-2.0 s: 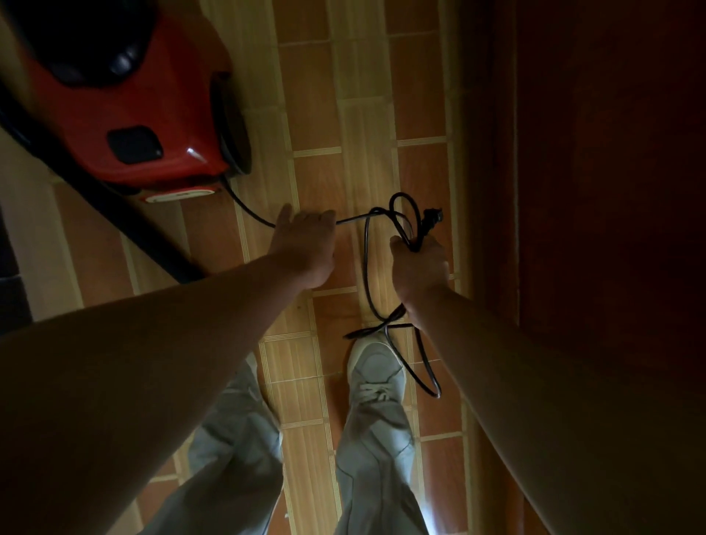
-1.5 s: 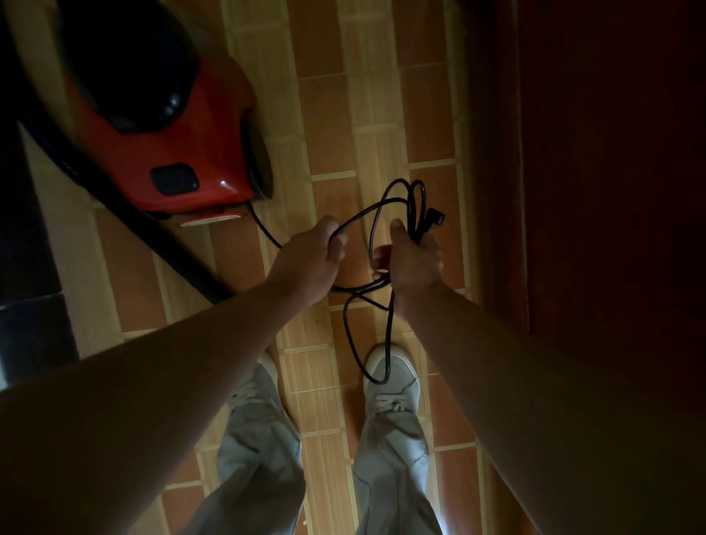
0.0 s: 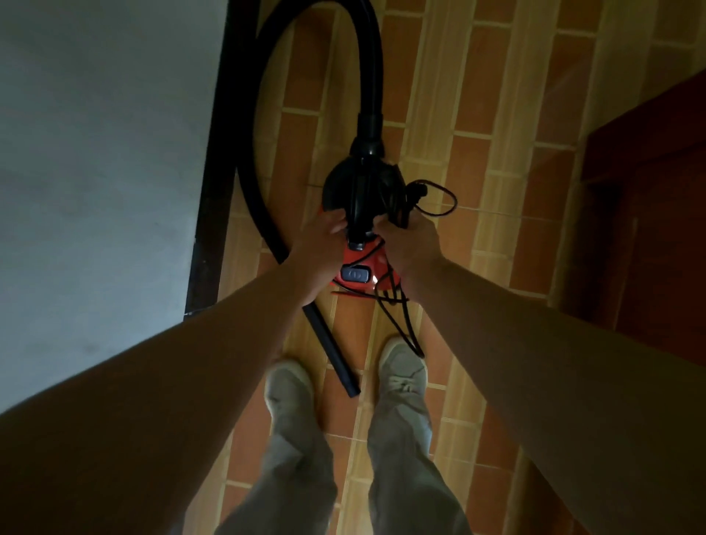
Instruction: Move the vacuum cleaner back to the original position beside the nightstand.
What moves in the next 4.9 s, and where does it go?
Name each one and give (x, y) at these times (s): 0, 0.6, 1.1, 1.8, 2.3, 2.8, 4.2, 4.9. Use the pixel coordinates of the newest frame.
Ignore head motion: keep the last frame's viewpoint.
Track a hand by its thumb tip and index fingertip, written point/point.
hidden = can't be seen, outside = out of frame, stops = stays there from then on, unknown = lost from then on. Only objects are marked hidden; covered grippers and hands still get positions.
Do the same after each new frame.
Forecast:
red and black vacuum cleaner: (364, 221) (364, 224) (365, 222) (366, 218) (368, 219) (365, 221) (462, 174) hidden
black power cord: (399, 248) (375, 247) (367, 258) (361, 273) (361, 274) (360, 273) (685, 323) hidden
black vacuum hose with tube: (270, 232) (270, 232) (270, 232) (296, 278) (298, 280) (288, 267) (363, 94) hidden
left hand: (341, 235)/(361, 216) (328, 246)/(347, 215) (327, 253)/(349, 228) (290, 313)/(310, 291) (295, 305)/(309, 294) (281, 300)/(291, 269) unknown
right hand: (377, 217)/(374, 213) (356, 201)/(359, 202) (341, 197)/(358, 200) (352, 198)/(368, 189) (351, 199)/(367, 187) (348, 204)/(361, 190) outside unknown

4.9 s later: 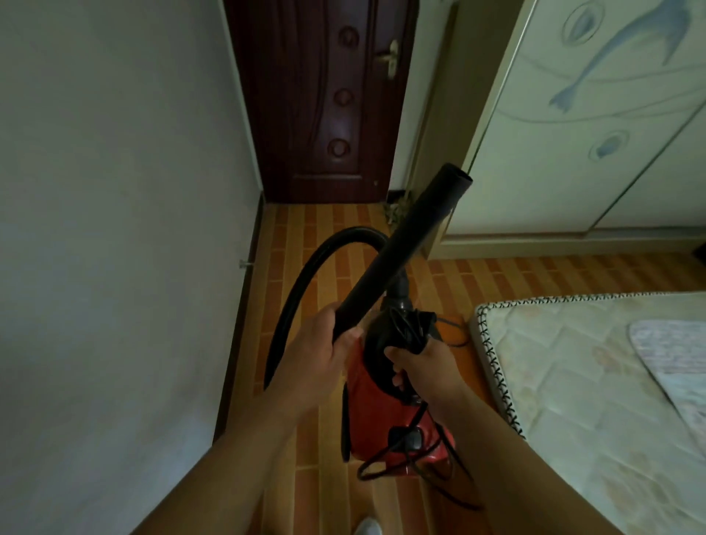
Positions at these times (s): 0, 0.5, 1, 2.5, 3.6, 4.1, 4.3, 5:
red and black vacuum cleaner: (392, 392) (401, 357) (354, 299) (704, 525) hidden hidden hidden hidden
black power cord: (419, 425) (423, 384) (376, 322) outside hidden hidden hidden hidden
black vacuum hose with tube: (353, 309) (363, 267) (300, 202) outside hidden hidden hidden hidden
left hand: (360, 326)/(357, 313) (363, 285)/(364, 278) (303, 214)/(312, 216) outside unknown
right hand: (389, 350)/(396, 358) (394, 297)/(398, 312) (359, 239)/(358, 259) outside unknown

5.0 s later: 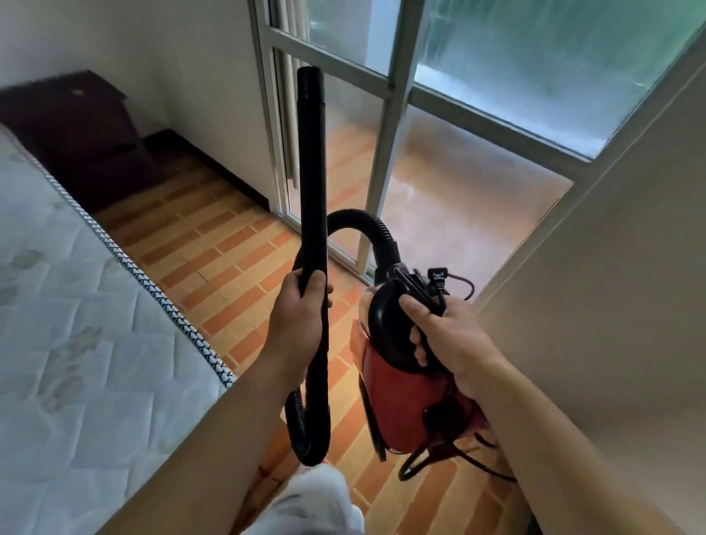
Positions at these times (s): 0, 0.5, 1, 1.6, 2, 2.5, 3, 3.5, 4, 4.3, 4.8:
red and black vacuum cleaner: (410, 366) (357, 208) (308, 143) (227, 94) (172, 68) (143, 63) (105, 74) (111, 130) (126, 165) (128, 170) (136, 180)
black power cord: (447, 419) (385, 230) (331, 151) (251, 97) (195, 72) (164, 67) (126, 77) (131, 133) (139, 166) (138, 172) (145, 182)
black vacuum hose with tube: (314, 259) (298, 157) (256, 114) (172, 66) (118, 46) (92, 39) (58, 62) (81, 123) (105, 166) (108, 173) (119, 181)
left hand: (317, 270)/(328, 280) (302, 167)/(306, 178) (261, 120)/(263, 121) (179, 72)/(178, 72) (125, 52)/(123, 50) (99, 45)/(99, 43) (65, 65)/(67, 68) (87, 126)/(89, 128) (110, 169)/(110, 173) (113, 175)/(113, 179) (122, 183)/(120, 187)
right hand: (405, 294)/(409, 310) (348, 173)/(354, 183) (292, 118)/(299, 126) (209, 71)/(217, 81) (157, 49)/(166, 58) (130, 52)/(136, 58) (97, 66)/(101, 71) (109, 127)/(116, 132) (126, 165)/(126, 162) (127, 171)/(127, 167) (129, 175)/(137, 178)

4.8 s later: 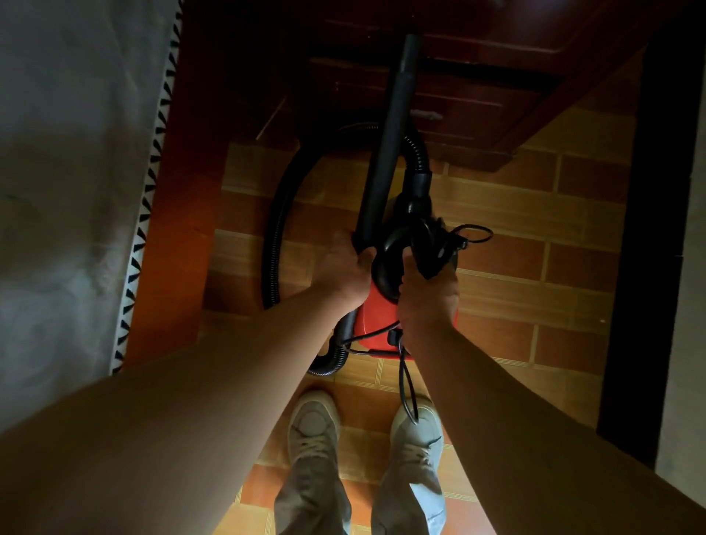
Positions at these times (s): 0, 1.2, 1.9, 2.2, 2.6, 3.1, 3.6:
red and black vacuum cleaner: (403, 281) (391, 284) (398, 293) (402, 293) (404, 296) (398, 298) (395, 305)
black power cord: (419, 309) (408, 310) (439, 297) (453, 313) (462, 315) (461, 316) (450, 314)
black vacuum hose with tube: (367, 226) (353, 235) (346, 247) stops
left hand: (368, 243)/(356, 240) (346, 250)/(339, 241) (390, 280)/(387, 268) (401, 290)/(402, 287) (422, 328)/(395, 318) (404, 317)/(387, 290) (415, 340)/(401, 294)
right hand: (404, 247)/(418, 250) (394, 247)/(418, 247) (419, 264)/(432, 269) (433, 262)/(431, 277) (447, 285)/(450, 290) (449, 291)/(457, 292) (444, 296)/(481, 270)

